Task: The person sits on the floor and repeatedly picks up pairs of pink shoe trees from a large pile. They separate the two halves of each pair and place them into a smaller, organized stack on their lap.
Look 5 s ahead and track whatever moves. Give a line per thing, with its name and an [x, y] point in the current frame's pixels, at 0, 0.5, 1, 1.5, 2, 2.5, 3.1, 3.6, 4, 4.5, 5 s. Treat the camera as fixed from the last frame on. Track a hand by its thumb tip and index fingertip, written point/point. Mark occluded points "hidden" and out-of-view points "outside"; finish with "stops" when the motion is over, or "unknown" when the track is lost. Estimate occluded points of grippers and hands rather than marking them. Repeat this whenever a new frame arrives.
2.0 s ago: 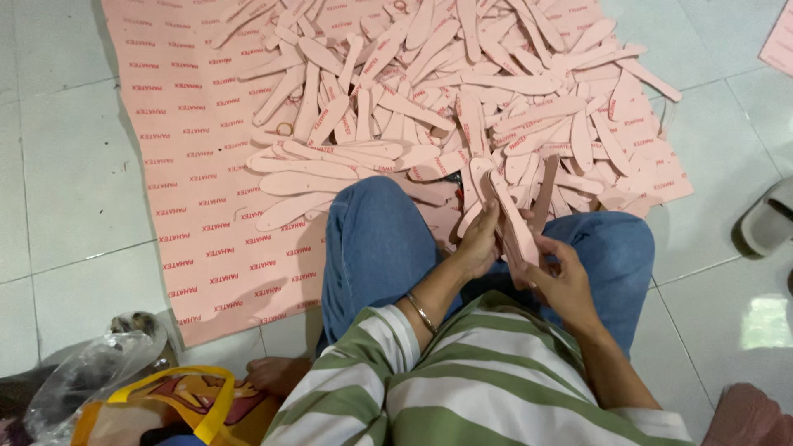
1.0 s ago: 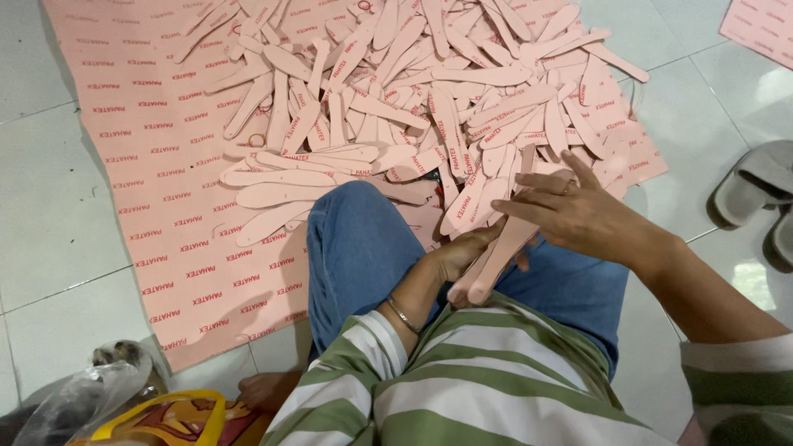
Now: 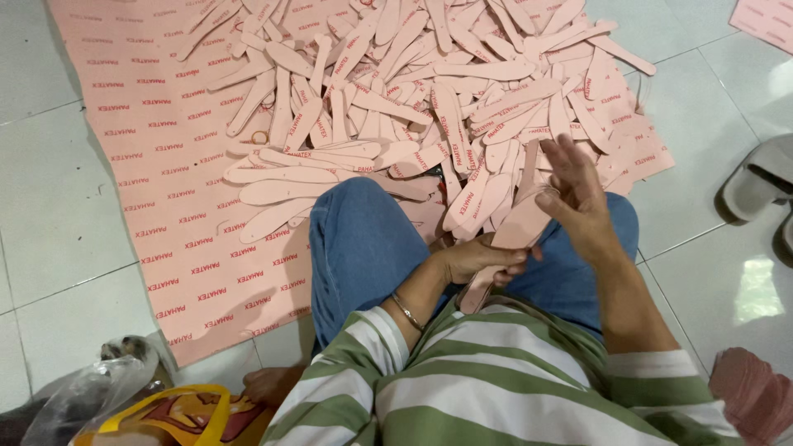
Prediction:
stack of pink insole cutouts: [508, 245] [532, 257] [604, 245] [620, 255] [540, 236] [534, 224] [523, 215] [505, 203] [511, 204] [514, 204] [518, 207]
left hand: [525, 256]/[535, 262] [531, 285]/[531, 296] [546, 292]/[568, 270] [543, 250]/[563, 256] [539, 239]/[542, 252] [532, 232]/[534, 231] [518, 221]/[525, 218] [510, 212]/[516, 213] [500, 208]/[523, 210] [503, 208]/[517, 214] [509, 212]/[515, 214]
right hand: [536, 203]/[549, 147] [588, 208]/[551, 183] [595, 216]/[600, 210] [663, 205]/[626, 192] [545, 232]/[552, 211] [521, 259]/[543, 218] [550, 234]/[552, 220] [601, 213]/[565, 212] [602, 212]/[556, 206] [556, 232]/[552, 213] [550, 226]/[546, 214]

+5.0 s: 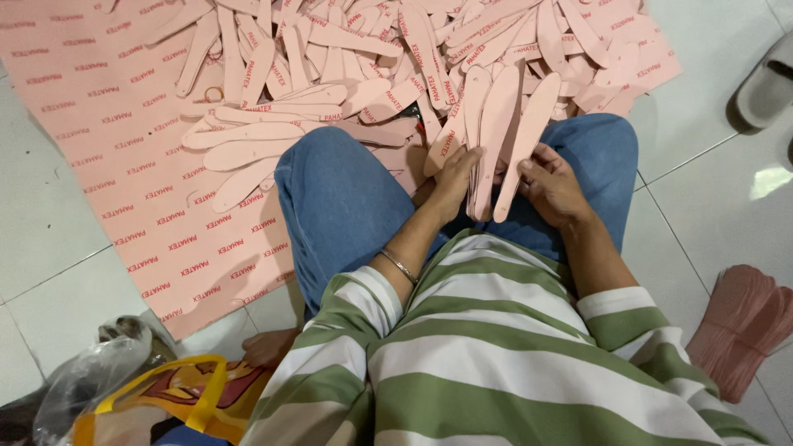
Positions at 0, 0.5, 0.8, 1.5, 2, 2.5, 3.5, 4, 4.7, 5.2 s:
stack of pink insole cutouts: [491, 142] [504, 149] [506, 148] [465, 210] [489, 143] [431, 159] [471, 185] [483, 170] [480, 163] [479, 157]
left hand: [480, 150]/[489, 151] [496, 163]/[502, 159] [497, 187]/[499, 171] [447, 184]/[488, 192] [463, 157]/[475, 131] [444, 138]/[471, 154] [476, 166]/[503, 185] [483, 176]/[502, 172] [492, 174]/[496, 165] [485, 165]/[487, 160]
right hand: [525, 161]/[520, 147] [513, 170]/[512, 155] [497, 175]/[538, 134] [504, 225]/[509, 197] [491, 193]/[505, 188] [460, 205]/[455, 207] [494, 135]/[513, 79] [472, 200]/[509, 143] [478, 193]/[506, 149] [510, 172]/[509, 157]

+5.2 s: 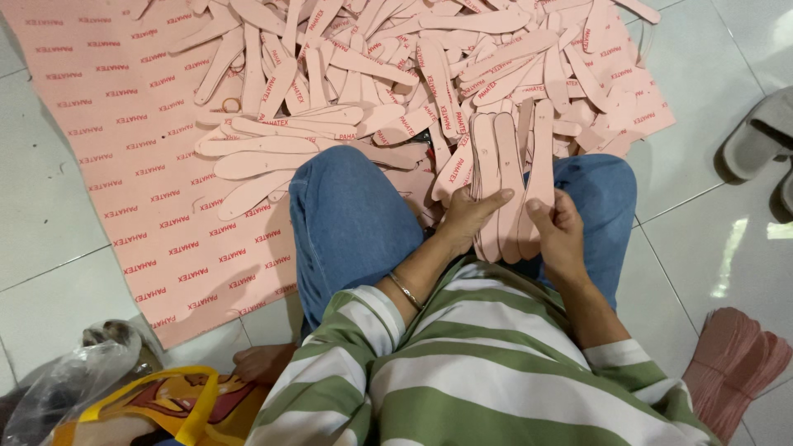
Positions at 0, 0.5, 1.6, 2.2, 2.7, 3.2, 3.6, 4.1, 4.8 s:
stack of pink insole cutouts: [503, 186] [498, 184] [485, 181] [491, 184] [500, 187] [499, 186] [500, 184] [487, 182] [467, 175]
plain pink insole cutout: hidden hidden [516, 172] [715, 182] [648, 254] [630, 239] stops
left hand: [509, 194]/[509, 189] [505, 191]/[505, 184] [502, 192]/[503, 183] [507, 185]/[512, 183] [492, 172]/[521, 182] [486, 174]/[520, 181] [491, 177]/[511, 181] [490, 176]/[494, 167] [485, 173]/[484, 164]
right hand: [533, 202]/[531, 188] [520, 210]/[528, 183] [497, 222]/[517, 187] [677, 200]/[711, 193] [623, 263]/[647, 270] [555, 198]/[584, 169] [503, 204]/[525, 174] [510, 202]/[523, 180] [551, 188]/[548, 170]

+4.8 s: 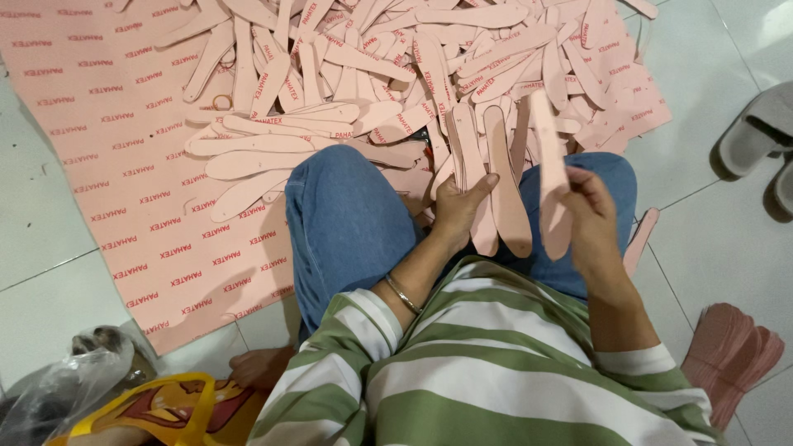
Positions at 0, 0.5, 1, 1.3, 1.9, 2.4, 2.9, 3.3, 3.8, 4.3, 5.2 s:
stack of pink insole cutouts: [475, 178] [465, 172] [447, 162] [446, 158] [458, 163] [454, 163] [449, 158] [471, 163] [485, 174] [491, 176] [493, 181]
plain pink insole cutout: [551, 176] [545, 166] [563, 154] [541, 160] [500, 164] [487, 162] [478, 161] [507, 164] [704, 207] [669, 238] [678, 250]
left hand: [493, 177]/[491, 167] [486, 170]/[486, 163] [470, 156]/[466, 146] [466, 154]/[463, 144] [479, 164]/[479, 155] [479, 166]/[478, 157] [475, 165]/[472, 155] [495, 172]/[495, 167] [508, 167]/[502, 167] [518, 169]/[507, 166] [517, 172]/[510, 168]
right hand: [562, 193]/[559, 174] [550, 188]/[544, 178] [573, 186]/[568, 164] [553, 192]/[547, 169] [511, 194]/[509, 175] [501, 193]/[507, 165] [476, 204]/[498, 158] [497, 196]/[514, 162] [666, 215]/[691, 216] [635, 247]/[666, 251] [634, 259]/[672, 262]

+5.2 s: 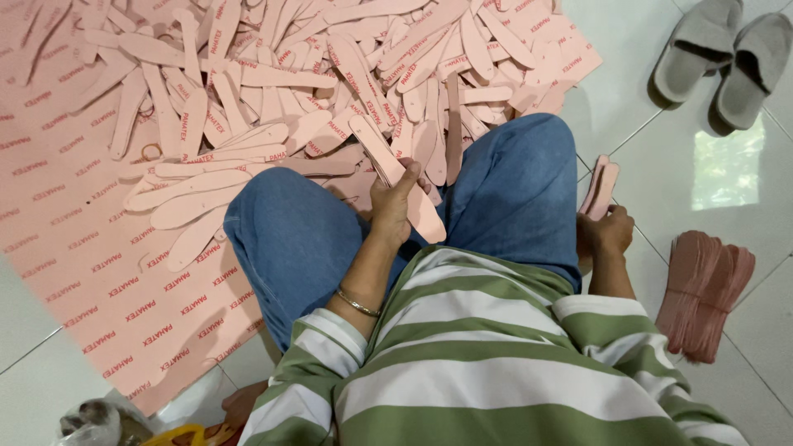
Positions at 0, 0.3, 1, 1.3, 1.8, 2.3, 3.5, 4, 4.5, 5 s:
stack of pink insole cutouts: [398, 178] [405, 179] [411, 181] [414, 184] [418, 184] [422, 184] [413, 181] [396, 182] [355, 185] [358, 188]
plain pink insole cutout: [602, 201] [618, 194] [616, 195] [613, 196] [608, 195] [554, 229] stops
small bunch of pink insole cutouts: hidden hidden hidden hidden hidden hidden [336, 223] [333, 212] [585, 169] [490, 255]
left hand: [417, 165]/[411, 162] [407, 159]/[411, 156] [410, 160]/[416, 157] [413, 164]/[419, 159] [418, 167]/[424, 159] [412, 174]/[429, 158] [409, 176]/[416, 169] [392, 174]/[408, 162] [351, 174]/[358, 165] [359, 176]/[357, 168]
right hand: [575, 216]/[612, 210] [588, 206]/[627, 202] [588, 207]/[624, 203] [585, 209]/[620, 203] [581, 210]/[621, 201] [564, 152]/[589, 129] [443, 201]/[440, 179] [432, 200]/[442, 179] [597, 176]/[620, 165] [478, 144]/[485, 122]

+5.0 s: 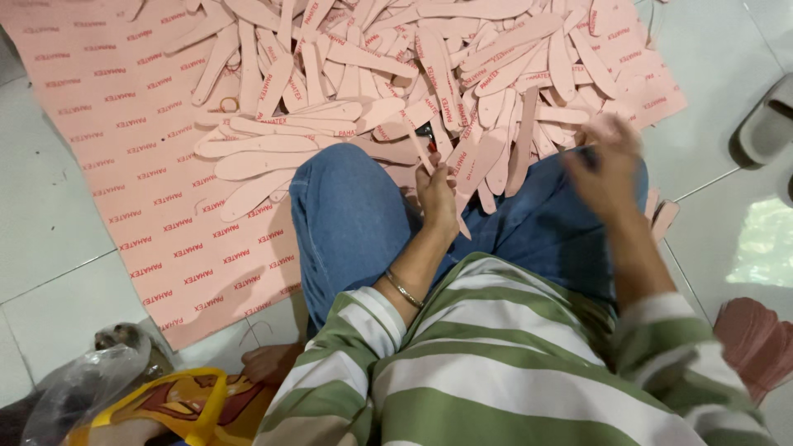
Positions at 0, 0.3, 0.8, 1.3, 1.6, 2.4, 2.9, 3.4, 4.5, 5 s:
stack of pink insole cutouts: [437, 177] [435, 183] [436, 178] [492, 186] [493, 180] [467, 184] [468, 186] [497, 203] [473, 184] [509, 176]
pink insole cutout with red lettering: hidden [487, 129] [498, 93] [602, 163] [608, 177] [595, 193] [596, 198] [516, 199] [474, 182] [524, 166]
left hand: [443, 167]/[441, 158] [438, 163]/[442, 157] [423, 154]/[445, 148] [484, 164]/[521, 169] [490, 166]/[507, 162] [456, 168]/[447, 182] [456, 170]/[445, 183] [495, 173]/[524, 198] [457, 153]/[499, 157] [492, 173]/[490, 143]
right hand: [569, 159]/[582, 139] [490, 163]/[478, 125] [557, 93]/[557, 71] [664, 141]/[679, 113] [687, 142]/[696, 109] [664, 158]/[667, 132] [660, 157]/[662, 131] [561, 155]/[563, 130] [507, 228]/[492, 201] [530, 192]/[535, 177]

